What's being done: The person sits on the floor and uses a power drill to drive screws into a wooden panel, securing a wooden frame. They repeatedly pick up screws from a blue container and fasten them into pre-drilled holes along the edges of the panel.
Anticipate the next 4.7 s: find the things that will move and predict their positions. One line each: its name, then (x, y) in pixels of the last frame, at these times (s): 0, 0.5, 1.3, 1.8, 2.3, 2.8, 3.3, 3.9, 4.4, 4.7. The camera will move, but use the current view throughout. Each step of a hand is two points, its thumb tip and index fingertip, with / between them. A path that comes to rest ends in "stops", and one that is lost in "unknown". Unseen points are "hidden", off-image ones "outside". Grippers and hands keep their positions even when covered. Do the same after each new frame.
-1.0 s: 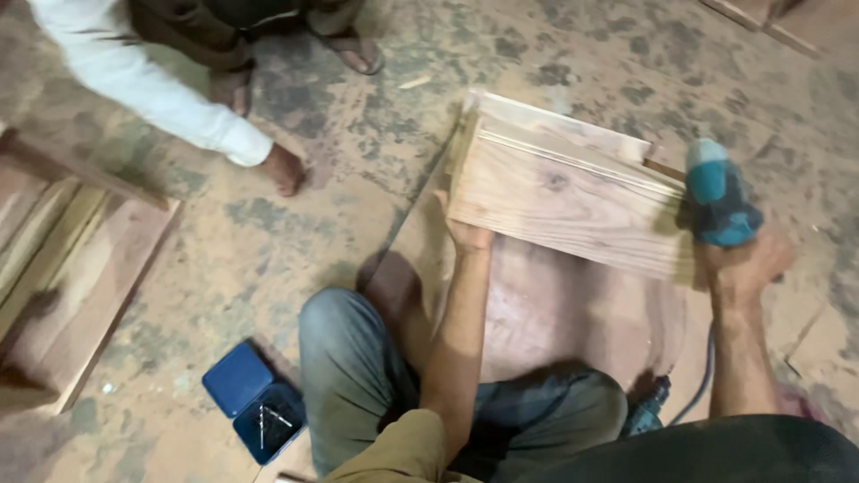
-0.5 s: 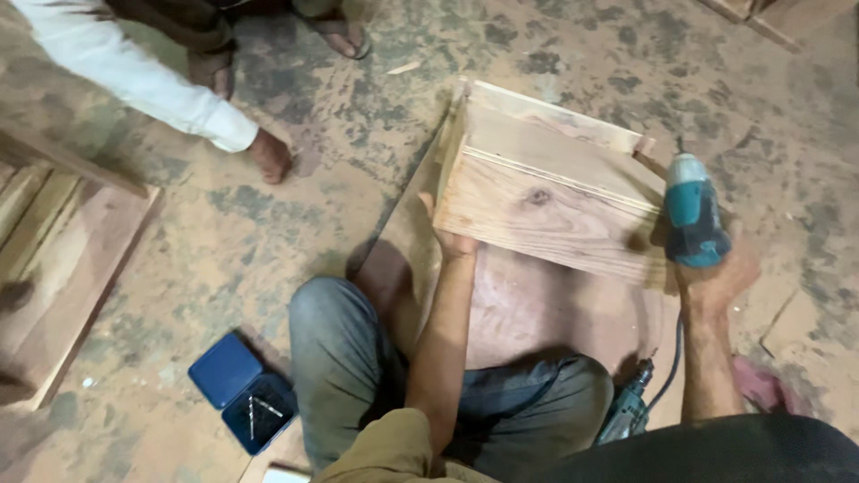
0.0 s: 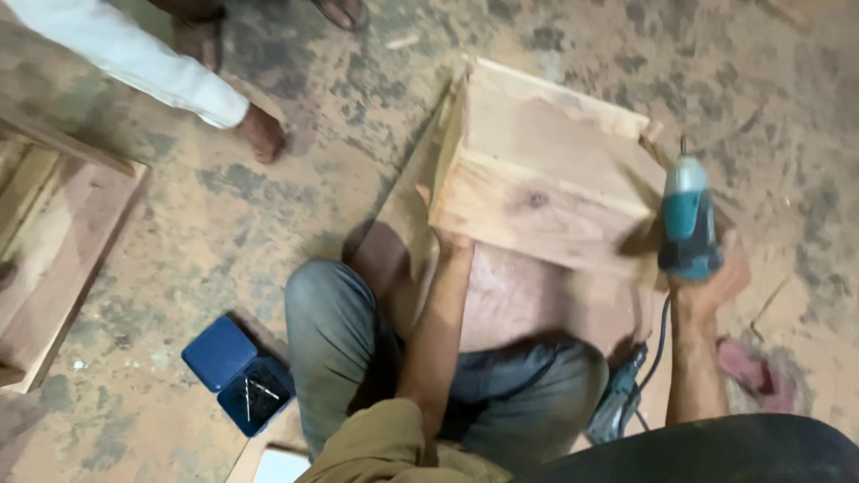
wooden drawer box: (550, 172) (553, 176) (522, 248) (514, 260) (515, 233) stops
teal Makita power driver: (689, 221) (686, 232) (584, 328) (498, 296) (481, 260) (467, 240) (480, 236) (523, 262) (528, 200) (527, 200)
small black screw: hidden hidden (420, 259) (420, 259) (420, 259) (423, 261) (425, 259) (436, 252) (449, 196) (449, 199)
left hand: (415, 181)/(452, 153) (417, 188)/(455, 168) (399, 238)/(399, 240) (427, 278)/(408, 261) (434, 284)/(414, 268) (433, 285)/(415, 270) (433, 280)/(410, 259) (433, 252)/(433, 244) (444, 200)/(444, 188) (446, 203)/(447, 191)
right hand: (687, 238)/(704, 236) (690, 248)/(707, 250) (582, 327)/(602, 311) (490, 327)/(504, 291) (483, 281)/(479, 273) (477, 271)/(485, 259) (489, 273)/(494, 265) (519, 294)/(525, 287) (513, 231)/(520, 223) (512, 231)/(517, 219)

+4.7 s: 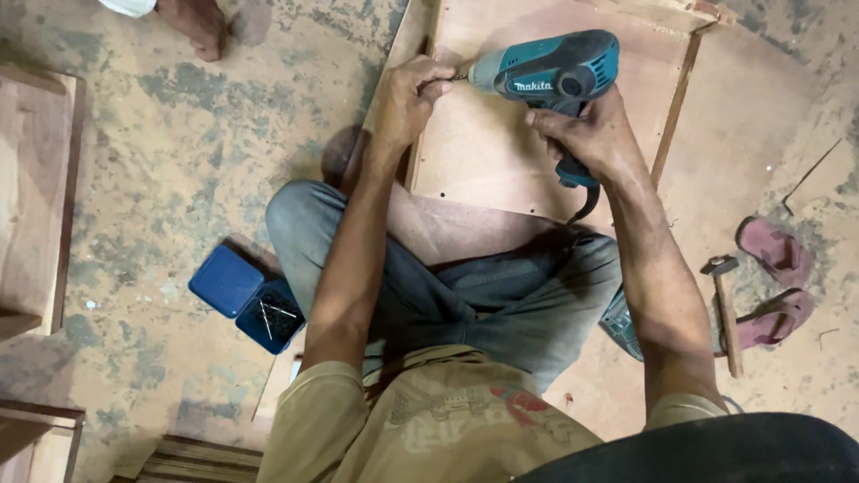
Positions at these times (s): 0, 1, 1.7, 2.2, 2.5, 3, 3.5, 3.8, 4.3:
teal Makita power driver: (550, 71) (505, 54) (507, 52) (504, 51) (503, 55) (496, 58) (545, 114) (560, 170) (547, 165)
small black screw: (452, 79) (440, 77) (441, 77) hidden hidden hidden (433, 79) (433, 79) hidden
left hand: (449, 84)/(449, 68) (428, 75)/(449, 35) (426, 73)/(446, 39) (487, 19)/(491, 22) (493, 29)/(497, 39) (479, 33)/(475, 51) (258, 158)/(262, 150) (241, 283)/(234, 275) (245, 300)/(239, 297)
right hand: (531, 114)/(538, 98) (509, 96)/(511, 88) (511, 94)/(510, 85) (505, 94)/(499, 80) (500, 101)/(504, 82) (489, 98)/(498, 83) (532, 148)/(541, 129) (541, 195)/(548, 189) (554, 187)/(564, 199)

